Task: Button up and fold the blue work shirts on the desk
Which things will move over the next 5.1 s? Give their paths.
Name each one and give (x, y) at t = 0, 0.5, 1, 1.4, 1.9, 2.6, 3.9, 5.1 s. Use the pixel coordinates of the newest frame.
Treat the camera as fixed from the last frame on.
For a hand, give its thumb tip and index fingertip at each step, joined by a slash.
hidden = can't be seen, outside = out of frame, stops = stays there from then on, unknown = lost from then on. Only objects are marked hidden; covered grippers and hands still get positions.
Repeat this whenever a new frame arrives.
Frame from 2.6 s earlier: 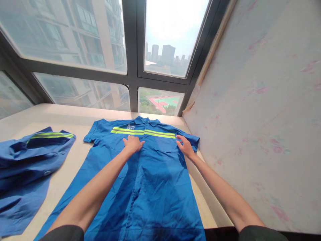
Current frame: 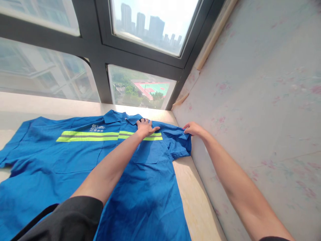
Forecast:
bright blue work shirt with yellow reflective stripes: (110, 173) (110, 175) (111, 176) (111, 179) (113, 177) (113, 176) (110, 182) (111, 189)
left hand: (159, 126)/(151, 122) (162, 131)/(154, 123) (171, 158)/(167, 143) (171, 159)/(167, 143) (174, 160)/(168, 143) (173, 165)/(168, 144) (155, 171)/(154, 153) outside
right hand: (184, 134)/(182, 130) (178, 124)/(179, 127) (182, 147)/(177, 135) (188, 125)/(184, 123) (181, 128)/(180, 134) (181, 154)/(181, 150) (180, 153)/(181, 150) (173, 152)/(172, 144)

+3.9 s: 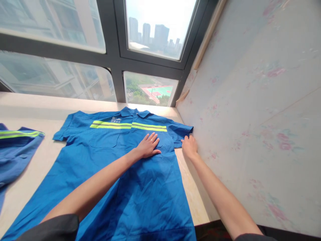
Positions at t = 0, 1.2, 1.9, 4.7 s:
left hand: (161, 152)/(160, 139) outside/(177, 204) (152, 153)/(149, 142) (166, 124)/(161, 126)
right hand: (183, 140)/(184, 138) (177, 140)/(176, 134) (176, 139)/(176, 132) unknown

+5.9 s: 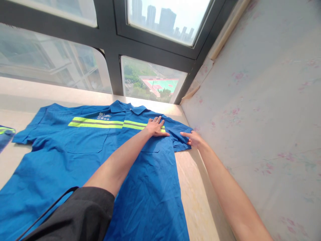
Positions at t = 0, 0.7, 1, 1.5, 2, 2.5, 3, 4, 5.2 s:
bright blue work shirt with yellow reflective stripes: (115, 163) (115, 163) (116, 163) (115, 164) (113, 168) (116, 170) (116, 169) (122, 167) (122, 167)
left hand: (170, 134)/(164, 121) (170, 133)/(165, 119) (168, 127)/(164, 119) (172, 136)/(167, 123) (170, 136)/(167, 128) (175, 162)/(173, 150) (169, 142)/(167, 140) (172, 166)/(166, 146) (143, 174)/(144, 176)
right hand: (180, 134)/(184, 131) (182, 131)/(186, 128) (183, 124)/(186, 121) (183, 123)/(185, 126) (165, 114)/(170, 112) (156, 119)/(159, 115) (164, 120)/(164, 113) (157, 121)/(162, 115) (145, 143)/(146, 133)

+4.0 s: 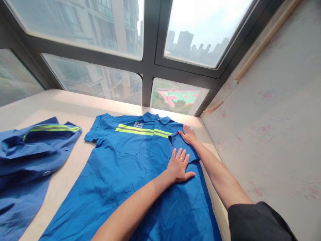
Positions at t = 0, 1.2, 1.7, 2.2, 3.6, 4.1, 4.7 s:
bright blue work shirt with yellow reflective stripes: (149, 169) (149, 169) (167, 168) (168, 162) (167, 163) stops
left hand: (197, 175)/(190, 155) (173, 175)/(173, 178) (108, 128)/(102, 127) (119, 118)/(114, 118) (113, 120)/(107, 124) (111, 124)/(110, 124) (138, 127)/(138, 125)
right hand: (179, 131)/(183, 126) (169, 150)/(169, 141) (154, 140)/(152, 134) (133, 131)/(133, 124) (133, 133)/(131, 129) (134, 134)/(131, 128) (142, 127)/(142, 126)

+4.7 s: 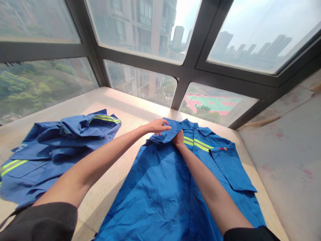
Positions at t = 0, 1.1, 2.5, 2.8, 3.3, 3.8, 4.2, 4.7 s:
left hand: (170, 129)/(169, 126) (157, 148)/(155, 136) (153, 151)/(148, 139) (152, 150)/(147, 138) (152, 151)/(148, 138) (151, 151)/(142, 138) (147, 142)/(146, 136) (151, 137)/(150, 139)
right hand: (170, 129)/(170, 128) (163, 132)/(162, 126) (159, 128)/(160, 122) (167, 151)/(168, 142) (198, 174)/(200, 162) stops

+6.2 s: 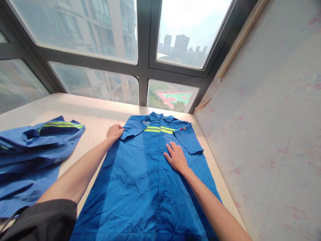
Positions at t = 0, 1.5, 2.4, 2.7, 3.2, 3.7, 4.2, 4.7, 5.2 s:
bright blue work shirt with yellow reflective stripes: (160, 159) (160, 160) (160, 160) (160, 160) (160, 167) (161, 165) (159, 167) (151, 185) (158, 177)
left hand: (124, 129)/(123, 130) (162, 157)/(160, 146) outside/(166, 202) outside/(161, 219) (150, 237)/(160, 226) (142, 223)/(146, 215) (114, 210)/(117, 211) (72, 234)/(88, 226) (108, 147)/(110, 148)
right hand: (165, 153)/(166, 145) (164, 150)/(166, 142) (166, 191)/(161, 179) (166, 191)/(162, 178) outside/(166, 222) (188, 232)/(181, 228) (197, 228)/(200, 236) outside (236, 217)/(240, 211)

